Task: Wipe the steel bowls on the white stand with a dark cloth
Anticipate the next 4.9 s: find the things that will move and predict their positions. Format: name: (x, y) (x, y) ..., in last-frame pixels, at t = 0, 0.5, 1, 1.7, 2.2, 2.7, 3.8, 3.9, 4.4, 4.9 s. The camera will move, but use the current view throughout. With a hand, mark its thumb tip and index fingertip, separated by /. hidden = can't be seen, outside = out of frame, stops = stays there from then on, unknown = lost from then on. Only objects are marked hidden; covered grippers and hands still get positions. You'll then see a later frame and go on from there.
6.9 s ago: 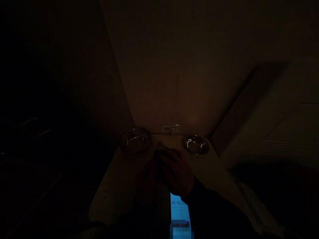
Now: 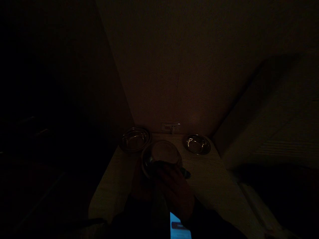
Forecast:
medium steel bowl: hidden (161, 172) (161, 172) (166, 165) (168, 168) (170, 167) hidden hidden hidden (170, 166)
dark cloth: (168, 170) (172, 155) (164, 156) (190, 160) (175, 167) (177, 171) (158, 158) (157, 161) (176, 176) (163, 159)
right hand: (162, 193)/(152, 184) (175, 148)/(167, 143) (164, 155)/(157, 149) (190, 161)/(188, 151) (178, 164)/(172, 161) (173, 175)/(168, 172) (163, 158)/(157, 151) (161, 160)/(156, 154) (176, 182)/(171, 182) (161, 155)/(157, 152)

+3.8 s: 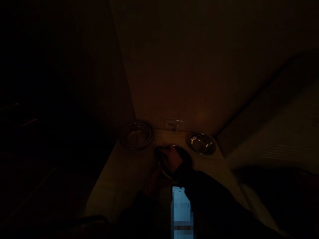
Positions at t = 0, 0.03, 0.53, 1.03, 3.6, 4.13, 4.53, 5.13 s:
dark cloth: (161, 155) (160, 158) (180, 175) (166, 156) (171, 165) (160, 163) (141, 175) (146, 179)
right hand: (166, 155)/(160, 148) (165, 158)/(159, 151) (180, 181)/(175, 181) (165, 153)/(160, 149) (168, 162)/(164, 156) (161, 151)/(155, 144) (147, 175)/(142, 162) (160, 178)/(157, 173)

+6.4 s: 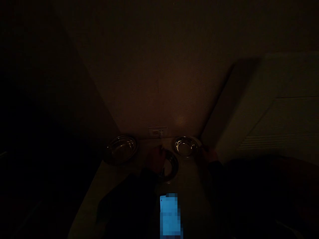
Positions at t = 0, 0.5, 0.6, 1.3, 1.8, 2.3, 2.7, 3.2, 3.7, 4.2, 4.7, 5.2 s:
medium steel bowl: (166, 166) (166, 166) (166, 166) (166, 166) (166, 166) (165, 168) (165, 167) (182, 151) (185, 147) stops
small steel bowl: (185, 147) (186, 146) (186, 146) (166, 154) (164, 164) (164, 165) (164, 165) (182, 150) (184, 146) stops
dark cloth: (115, 199) (115, 199) (115, 199) (115, 199) (115, 199) (115, 199) (115, 199) (115, 199) (115, 199) (115, 199) (126, 198) (137, 207)
left hand: (164, 148)/(162, 146) (178, 144)/(176, 146) (178, 143)/(177, 144) (153, 150)/(154, 150) (153, 163)/(151, 165) (152, 164)/(148, 163) (153, 165)/(150, 161) (174, 150)/(171, 147) (177, 146)/(173, 145) (141, 165)/(141, 160) (113, 198)/(114, 195) (111, 190)/(114, 188)
right hand: (200, 147)/(199, 147) (199, 147)/(196, 148) (199, 146)/(196, 146) (181, 150)/(178, 152) (176, 160)/(176, 160) (175, 160)/(178, 159) (177, 161)/(177, 156) (193, 147)/(192, 144) (195, 145)/(194, 141) (173, 156)/(170, 152) (135, 184)/(135, 173) (136, 183)/(135, 179)

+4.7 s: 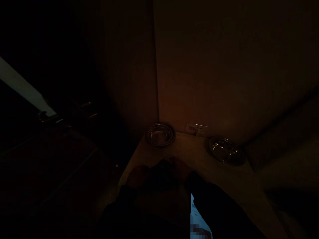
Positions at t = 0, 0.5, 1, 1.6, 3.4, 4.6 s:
shiny steel bowl: (160, 135) (160, 135) (158, 134) (156, 133) (194, 158) (192, 162)
dark cloth: (160, 176) (165, 188) (165, 188) (165, 188) (165, 188) (162, 181)
left hand: (151, 171)/(149, 169) (151, 164)/(151, 163) (148, 143)/(147, 142) (148, 131)/(150, 134) unknown
right hand: (170, 168)/(169, 159) (172, 167)/(170, 163) (155, 145)/(154, 142) (159, 132)/(157, 131) (211, 160)/(207, 159) (187, 173)/(180, 168)

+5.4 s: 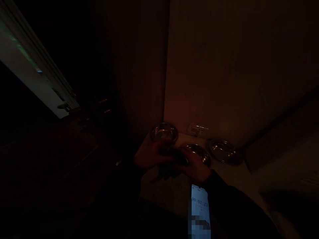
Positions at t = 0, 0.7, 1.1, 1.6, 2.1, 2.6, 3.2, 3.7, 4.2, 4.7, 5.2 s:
dark cloth: (169, 165) (177, 164) (181, 171) (177, 172) (181, 165) (183, 162) (185, 166) (196, 162) (194, 161) (192, 160) (191, 159)
left hand: (174, 158)/(176, 141) (165, 152)/(167, 147) (175, 168)/(176, 155) (169, 162)/(172, 157) (174, 159)/(175, 150) (173, 151)/(170, 141) (176, 166)/(176, 159) (197, 172)/(197, 161) (181, 152)/(182, 155) (184, 152)/(185, 153) (183, 153)/(185, 154)
right hand: (174, 166)/(173, 149) (185, 161)/(182, 153) (189, 161)/(189, 142) (192, 176)/(187, 167) (192, 160)/(193, 154) (196, 155)/(197, 140) (193, 165)/(189, 150) (201, 168)/(201, 153) (199, 158)/(197, 147) (190, 159)/(186, 154) (190, 157)/(186, 155)

